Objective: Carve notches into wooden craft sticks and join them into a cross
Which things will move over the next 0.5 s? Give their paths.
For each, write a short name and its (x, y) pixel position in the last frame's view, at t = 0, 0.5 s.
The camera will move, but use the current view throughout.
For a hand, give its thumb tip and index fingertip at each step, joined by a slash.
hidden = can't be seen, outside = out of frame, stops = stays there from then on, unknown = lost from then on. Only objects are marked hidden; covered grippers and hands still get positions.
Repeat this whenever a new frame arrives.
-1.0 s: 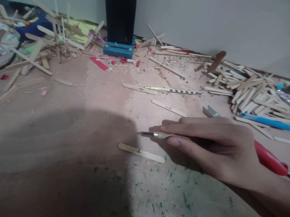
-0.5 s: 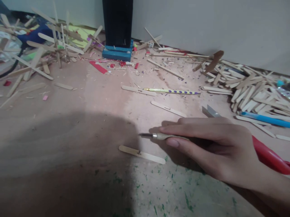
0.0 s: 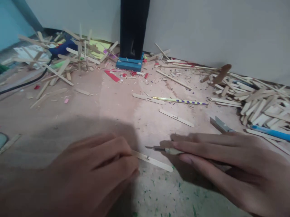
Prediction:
craft knife with pale wooden handle: (174, 151) (169, 158)
right hand: (184, 155)/(168, 146) (180, 166)/(162, 155)

